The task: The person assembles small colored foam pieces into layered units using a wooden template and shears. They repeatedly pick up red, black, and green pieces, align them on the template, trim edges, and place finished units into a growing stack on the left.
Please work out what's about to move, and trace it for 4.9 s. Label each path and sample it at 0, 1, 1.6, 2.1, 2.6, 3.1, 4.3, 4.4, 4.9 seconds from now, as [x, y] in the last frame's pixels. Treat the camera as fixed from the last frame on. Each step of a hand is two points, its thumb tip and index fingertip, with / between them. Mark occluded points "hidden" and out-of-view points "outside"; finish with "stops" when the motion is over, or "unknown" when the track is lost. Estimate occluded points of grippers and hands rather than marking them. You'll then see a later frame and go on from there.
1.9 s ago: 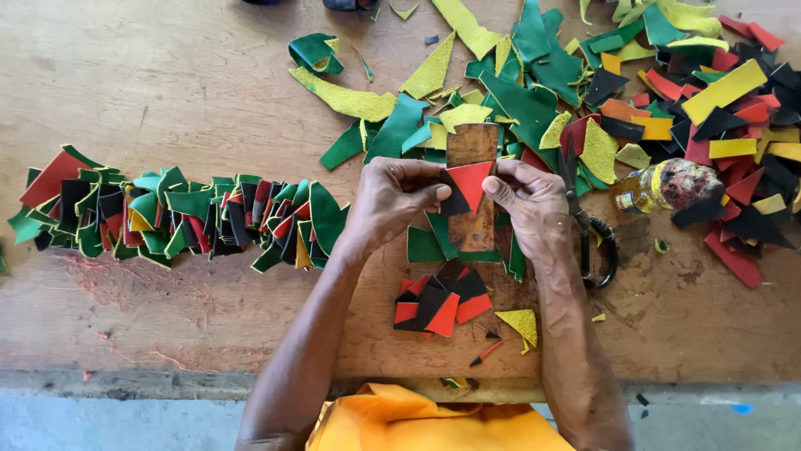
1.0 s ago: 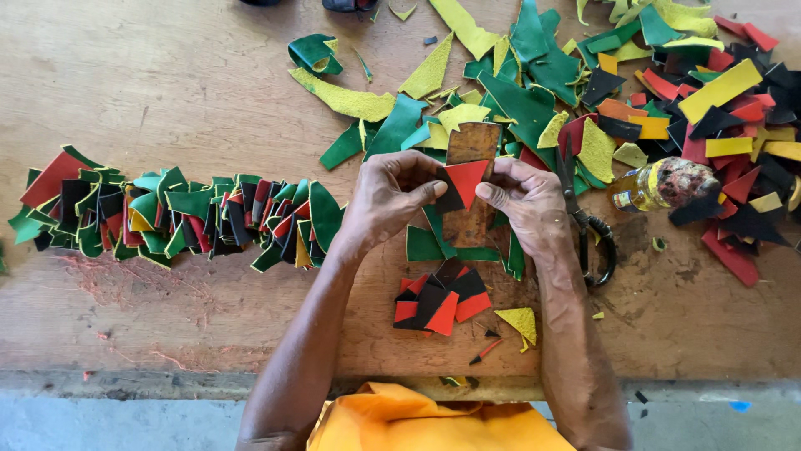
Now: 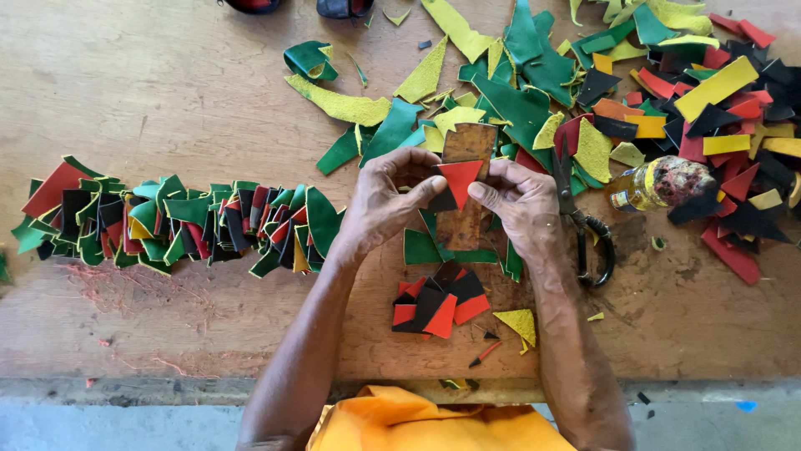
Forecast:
wooden template: [466, 187] [423, 156] [418, 159] [429, 173] [436, 172] [438, 170] [447, 198] stops
red triangle and black foam piece: [453, 185] [413, 155] [412, 155] [422, 168] [429, 168] [431, 164] [437, 189] stops
green foam triangle with yellow back: [519, 324] [519, 324] [519, 324] [521, 298] [492, 198] [511, 212] [469, 198] stops
left hand: [442, 182]/[439, 169] [413, 152]/[411, 145] [414, 150]/[411, 137] [425, 161]/[419, 150] [431, 162]/[428, 151] [432, 163]/[427, 149] [453, 198]/[440, 177] stops
right hand: [472, 190]/[471, 170] [510, 258]/[550, 208] [549, 263]/[560, 235] [517, 301]/[518, 284] [496, 207]/[505, 195] [515, 225]/[529, 206] [469, 212]/[478, 184] [469, 212]/[478, 182] [475, 209]/[482, 176]

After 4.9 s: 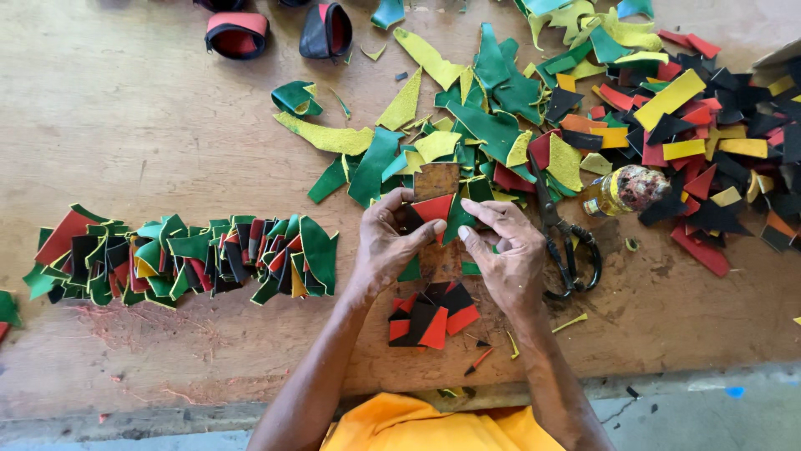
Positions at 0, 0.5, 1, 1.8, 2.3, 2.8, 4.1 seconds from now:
wooden template: [438, 223] [440, 225] [451, 222] [455, 229] [451, 229] [447, 223] [469, 210]
red triangle and black foam piece: [428, 213] [430, 216] [442, 217] [448, 223] [443, 226] [438, 219] [452, 223]
green foam triangle with yellow back: [459, 219] [458, 226] [467, 225] [473, 231] [474, 224] [471, 214] [478, 203]
left hand: [443, 224]/[431, 203] [449, 232]/[436, 200] [447, 227]/[447, 199] [447, 228]/[450, 206] [449, 223]/[445, 205] [447, 219]/[445, 199] [445, 228]/[436, 208]
right hand: [462, 230]/[466, 200] [462, 207]/[465, 208] [465, 202]/[473, 199] [474, 211]/[483, 212] [468, 222]/[477, 207] [462, 218]/[471, 200] [485, 196]/[494, 185]

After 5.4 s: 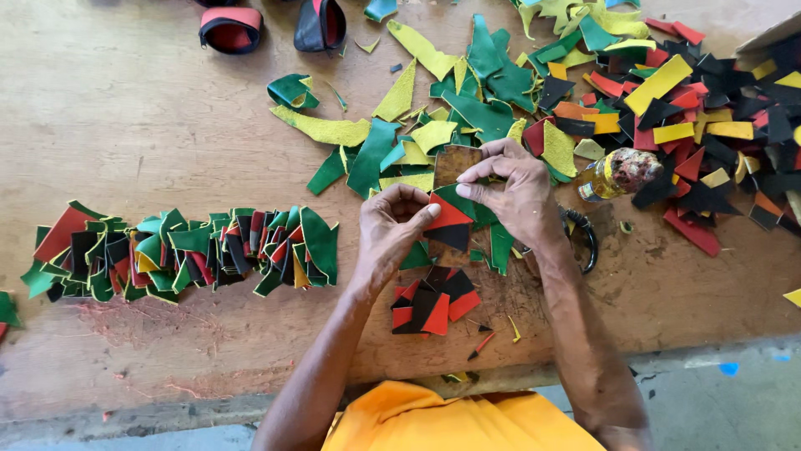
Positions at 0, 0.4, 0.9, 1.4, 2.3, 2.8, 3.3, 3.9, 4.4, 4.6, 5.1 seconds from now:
wooden template: [456, 200] [450, 201] [451, 217] [450, 220] [440, 213] [445, 212] [449, 212] [450, 209] stops
red triangle and black foam piece: [447, 220] [439, 215] [433, 230] [432, 212] [428, 206] [437, 209] [447, 206] stops
green foam triangle with yellow back: [458, 200] [464, 189] [468, 205] [469, 208] [451, 209] [458, 215] stops
left hand: [436, 208]/[430, 205] [426, 199]/[418, 198] [438, 211]/[420, 192] [438, 216]/[430, 197] [432, 206]/[428, 185] [437, 211]/[423, 173] [436, 209]/[429, 181] [436, 201]/[431, 182] [451, 212]/[439, 175] [444, 197]/[437, 179] [439, 199]/[434, 183]
right hand: [459, 194]/[463, 175] [469, 178]/[480, 171] [471, 193]/[481, 187] [469, 191]/[480, 186] [460, 204]/[468, 205] [465, 206]/[475, 204] [467, 206]/[477, 200] [469, 205]/[480, 204] [470, 203]/[482, 197] [471, 201]/[479, 191] [470, 200]/[479, 188]

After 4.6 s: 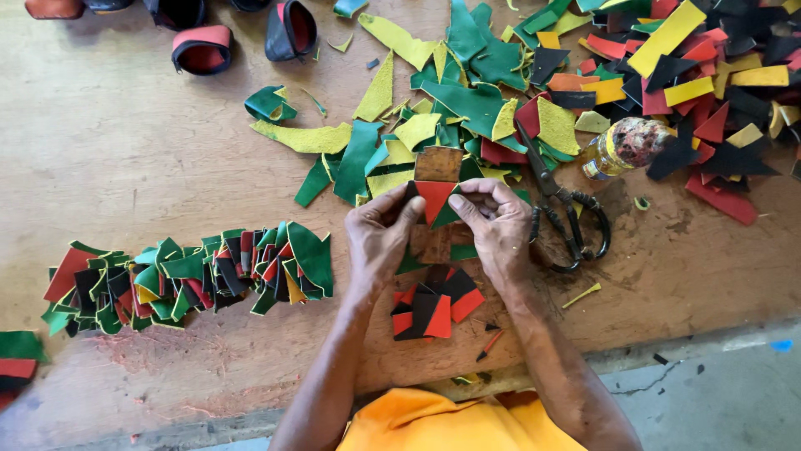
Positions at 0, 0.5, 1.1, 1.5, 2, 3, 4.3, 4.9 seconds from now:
wooden template: [434, 205] [435, 205] [437, 205] [438, 206] [439, 207] [437, 207] [413, 187] [420, 188]
red triangle and black foam piece: [429, 200] [430, 202] [429, 200] [431, 201] [431, 202] [428, 204] [402, 184] [411, 184]
green foam triangle with yellow back: [448, 210] [447, 212] [454, 210] [457, 211] [456, 212] [457, 215] [429, 189] [436, 190]
left hand: [421, 200]/[415, 180] [418, 201]/[413, 184] [437, 221]/[421, 180] [439, 222]/[421, 182] [441, 223]/[423, 182] [436, 228]/[406, 181] [381, 214]/[420, 186] [393, 218]/[428, 187]
right hand: [454, 199]/[462, 187] [453, 198]/[461, 184] [461, 194]/[463, 190] [462, 195]/[470, 189] [462, 194]/[467, 189] [455, 195]/[466, 169] [457, 155]/[440, 142] [483, 144]/[450, 149]

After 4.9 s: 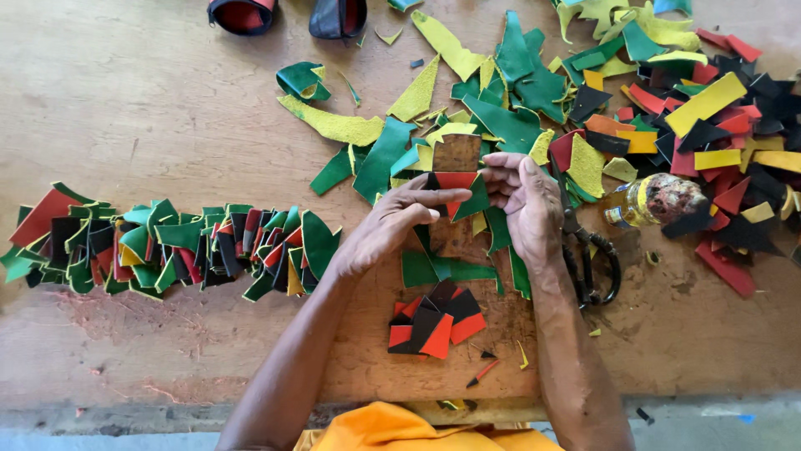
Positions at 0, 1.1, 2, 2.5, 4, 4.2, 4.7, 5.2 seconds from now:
wooden template: [454, 193] [451, 196] [451, 198] [453, 202] [453, 202] [453, 202] [457, 193] [480, 214]
red triangle and black foam piece: [451, 189] [449, 192] [452, 191] [352, 249] [342, 268] stops
green foam triangle with yellow back: [473, 199] [472, 205] [506, 202] [418, 259] [359, 271] stops
red and black foam rectangle: [431, 333] [431, 333] [431, 333] [431, 333] [464, 318] [468, 300] [481, 249] [474, 233]
left hand: [428, 221]/[469, 195] [445, 217]/[464, 201] [451, 211]/[443, 161] [348, 253]/[342, 227] [426, 351]/[425, 290] [426, 301]/[414, 268] [448, 215]/[422, 183] [456, 210]/[463, 213]
right hand: [532, 161]/[493, 158] [477, 181]/[484, 166] [515, 179]/[513, 170] [428, 254]/[414, 224] [477, 316]/[476, 297] [487, 292]/[480, 278] [492, 262]/[493, 236] [480, 223]/[479, 198]

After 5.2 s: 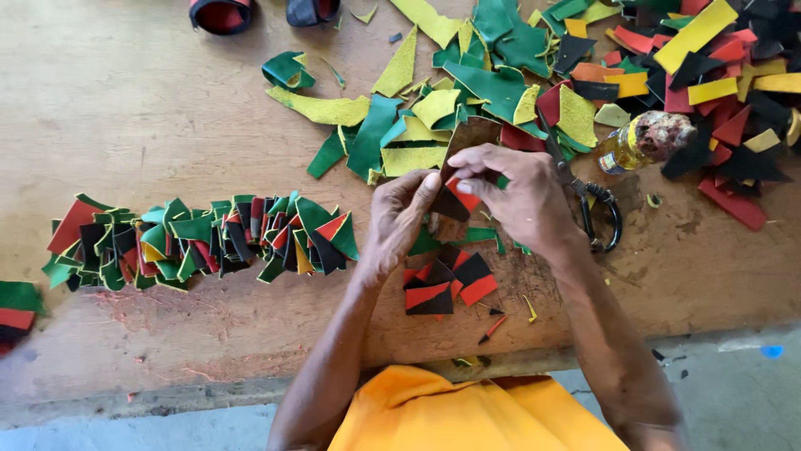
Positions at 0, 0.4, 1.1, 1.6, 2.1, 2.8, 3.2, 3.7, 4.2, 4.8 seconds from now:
wooden template: [461, 178] [452, 173] [449, 184] [453, 185] [450, 192] [456, 190] [449, 189] [451, 190] [433, 186] [423, 187]
red and black foam rectangle: [458, 198] [446, 187] [443, 191] [443, 191] [444, 188] [449, 186] [441, 183] [445, 183] [428, 175] [431, 165]
black metal shears: [574, 188] [574, 188] [574, 188] [574, 188] [574, 188] [574, 188] [574, 188] [567, 191] [556, 230] [506, 234]
left hand: [440, 178]/[447, 181] [439, 182]/[429, 169] [436, 174]/[431, 161] [444, 185]/[422, 173] [432, 181]/[420, 166] [415, 165]/[426, 165] [441, 191]/[415, 165] [438, 189]/[417, 160] [432, 178]/[406, 163] [427, 176]/[432, 154]
right hand: [461, 186]/[457, 160] [469, 190]/[478, 156] [460, 205]/[465, 169] [467, 203]/[469, 171] [464, 213]/[466, 182] [461, 209]/[470, 171] [462, 229]/[477, 175] [568, 228]/[594, 210] [533, 249]/[553, 248] [481, 264]/[491, 266]

